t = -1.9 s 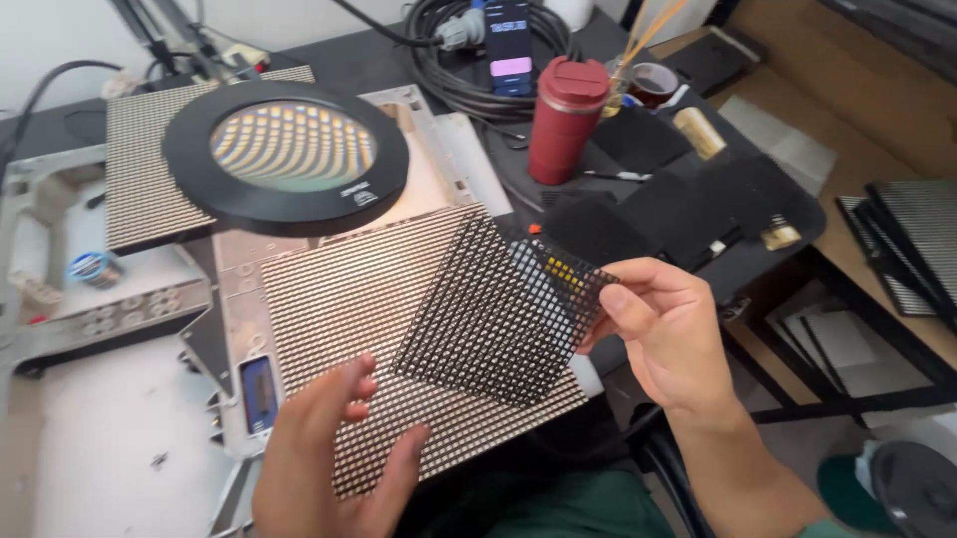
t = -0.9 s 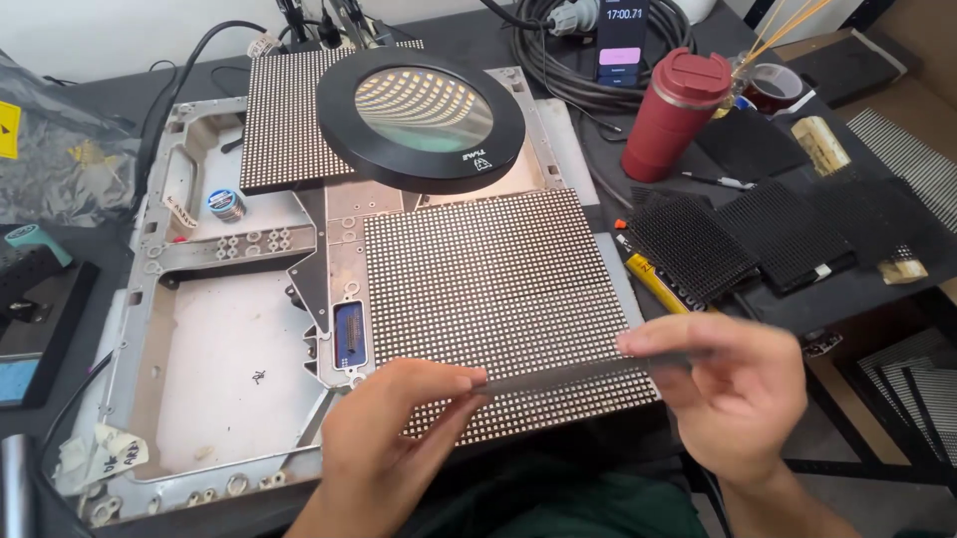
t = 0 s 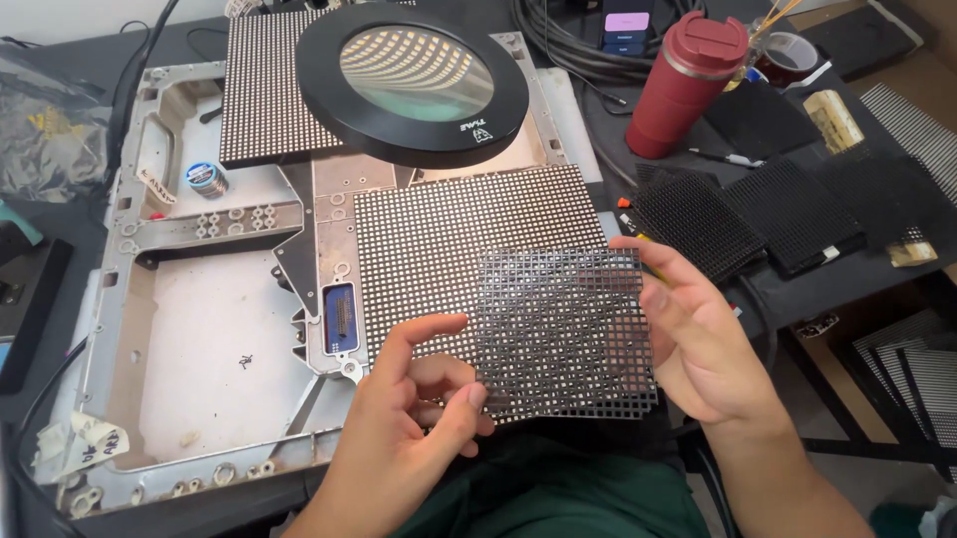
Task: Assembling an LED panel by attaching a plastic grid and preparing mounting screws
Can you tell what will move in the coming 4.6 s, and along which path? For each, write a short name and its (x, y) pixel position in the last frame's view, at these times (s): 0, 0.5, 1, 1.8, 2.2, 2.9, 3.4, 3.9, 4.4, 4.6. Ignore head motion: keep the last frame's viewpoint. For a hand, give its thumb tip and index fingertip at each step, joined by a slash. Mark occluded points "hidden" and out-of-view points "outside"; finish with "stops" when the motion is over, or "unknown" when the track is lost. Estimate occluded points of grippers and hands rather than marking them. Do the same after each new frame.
black plastic grid: (565, 333) (555, 333) (558, 335) (550, 328) (574, 372) (596, 343) (586, 334) (593, 341) (595, 333) (593, 331)
left hand: (479, 391)/(465, 327) (476, 397)/(465, 331) (478, 402)/(474, 330) (519, 442)/(479, 316) (510, 419)/(521, 384) (583, 420)/(586, 377) (578, 404)/(580, 363) (587, 407)/(589, 363) stops
right hand: (644, 289)/(616, 244) (634, 284)/(607, 238) (642, 291)/(620, 238) (629, 312)/(622, 254) (661, 364)/(655, 323) (640, 300)/(626, 263) (626, 298)/(608, 281) (646, 316)/(633, 288) (647, 330)/(629, 282) (646, 346)/(631, 302)

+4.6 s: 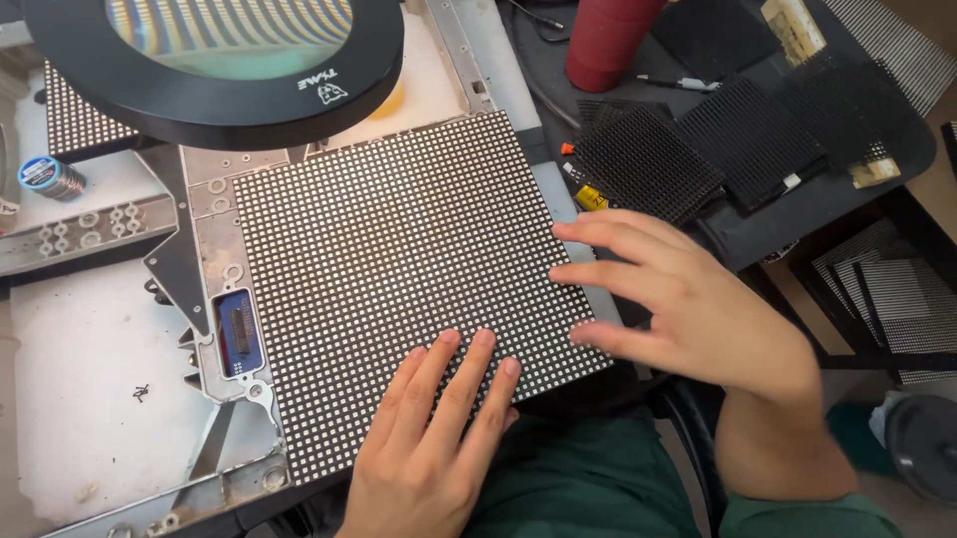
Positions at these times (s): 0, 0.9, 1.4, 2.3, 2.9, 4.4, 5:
black plastic grid: (516, 317) (506, 325) (508, 326) (513, 307) (502, 295) (499, 311) (501, 314)
left hand: (513, 414)/(516, 361) (479, 451)/(481, 399) (485, 437)/(483, 405) (581, 346)/(581, 334) (607, 270)/(642, 264) (521, 364)/(527, 362) (505, 376)/(503, 378)
right hand: (580, 325)/(559, 276) (578, 355)/(550, 299) (592, 334)/(559, 289) (602, 363)/(608, 330) (626, 361)/(627, 321) (589, 373)/(622, 341) (588, 374)/(597, 355)

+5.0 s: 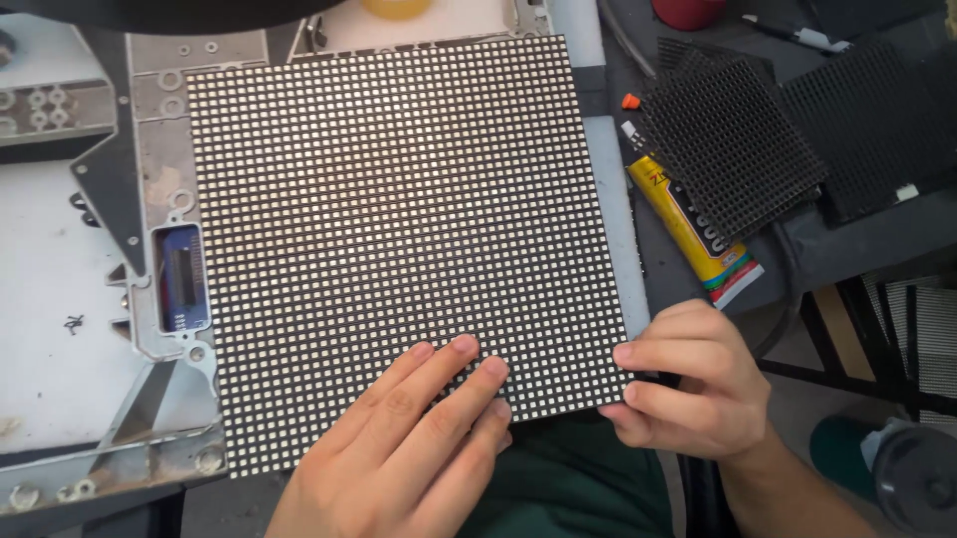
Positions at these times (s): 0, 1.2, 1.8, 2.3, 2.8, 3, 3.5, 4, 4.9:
black plastic grid: (516, 321) (522, 317) (522, 317) (530, 322) (530, 333) (534, 333) (541, 330) (521, 315) (531, 313)
left hand: (508, 419)/(506, 419) (535, 420)/(527, 383) (541, 421)/(534, 388) (544, 425)/(535, 388) (544, 430)/(529, 387) (542, 430)/(528, 385) (545, 431)/(531, 385) (545, 419)/(539, 388) (601, 416)/(611, 394)
right hand: (612, 414)/(629, 393) (606, 407)/(651, 355) (656, 391)/(646, 364) (667, 392)/(656, 365) (694, 391)/(657, 364) (684, 408)/(658, 364) (665, 427)/(666, 362) (641, 397)/(636, 364) (633, 408)/(643, 390)

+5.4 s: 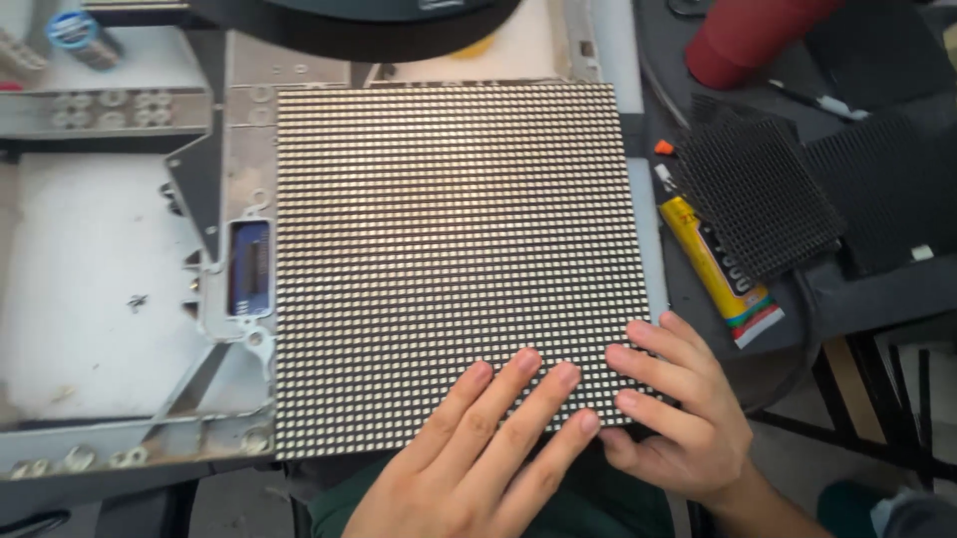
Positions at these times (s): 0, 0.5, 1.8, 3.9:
black plastic grid: (550, 344) (540, 356) (521, 370) (567, 346)
left hand: (563, 457)/(592, 410) (521, 499)/(535, 417) (320, 495)/(331, 446) (130, 309)/(93, 323)
right hand: (605, 441)/(624, 400) (574, 417)/(553, 364) (474, 452)/(451, 355) (686, 330)/(654, 308)

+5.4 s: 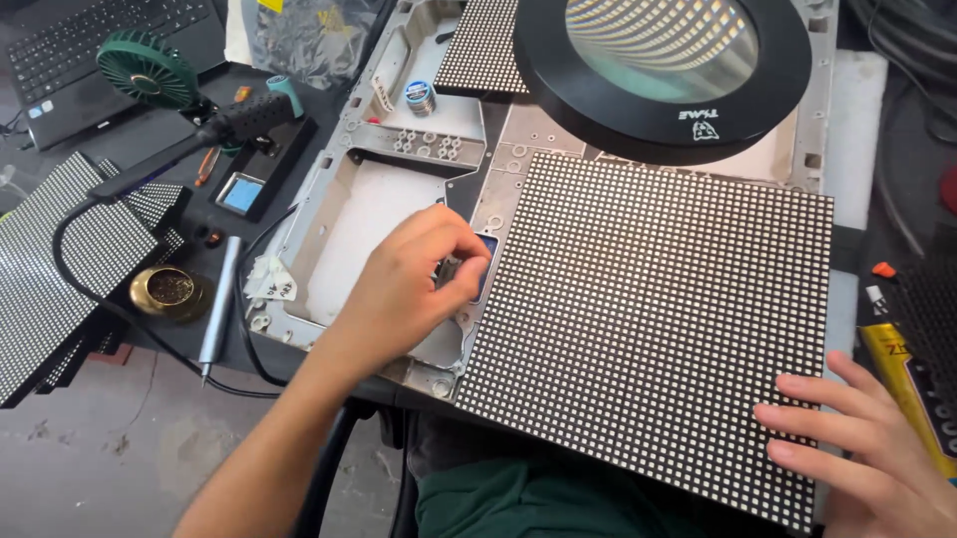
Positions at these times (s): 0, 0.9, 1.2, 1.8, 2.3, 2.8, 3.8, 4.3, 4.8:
left hand: (475, 262)/(479, 264) (667, 304)/(659, 302) (675, 299)/(667, 302) (660, 295)/(649, 318) (484, 237)/(495, 220) (377, 270)/(375, 272) (592, 271)/(588, 274) (741, 324)/(727, 324) (726, 312)/(717, 334)
right hand: outside/(763, 449) outside/(781, 455) outside/(789, 454) outside/(787, 448) outside/(776, 456) (844, 512)/(762, 430) outside/(789, 455) outside/(807, 460) outside/(806, 456)

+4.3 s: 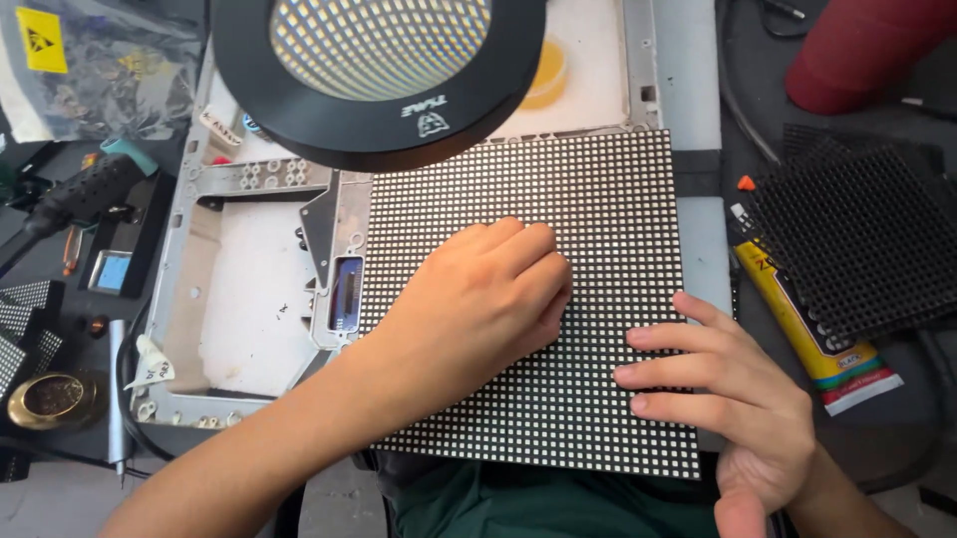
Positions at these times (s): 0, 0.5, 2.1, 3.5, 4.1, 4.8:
left hand: (559, 289)/(542, 294) (542, 281)/(539, 306) (249, 318)/(238, 318) (637, 289)/(609, 295) (617, 279)/(601, 300) (637, 281)/(611, 296)
right hand: outside/(640, 411) outside/(640, 407) (664, 306)/(636, 290) (792, 537)/(668, 403) (791, 522)/(666, 400) (794, 524)/(669, 394)

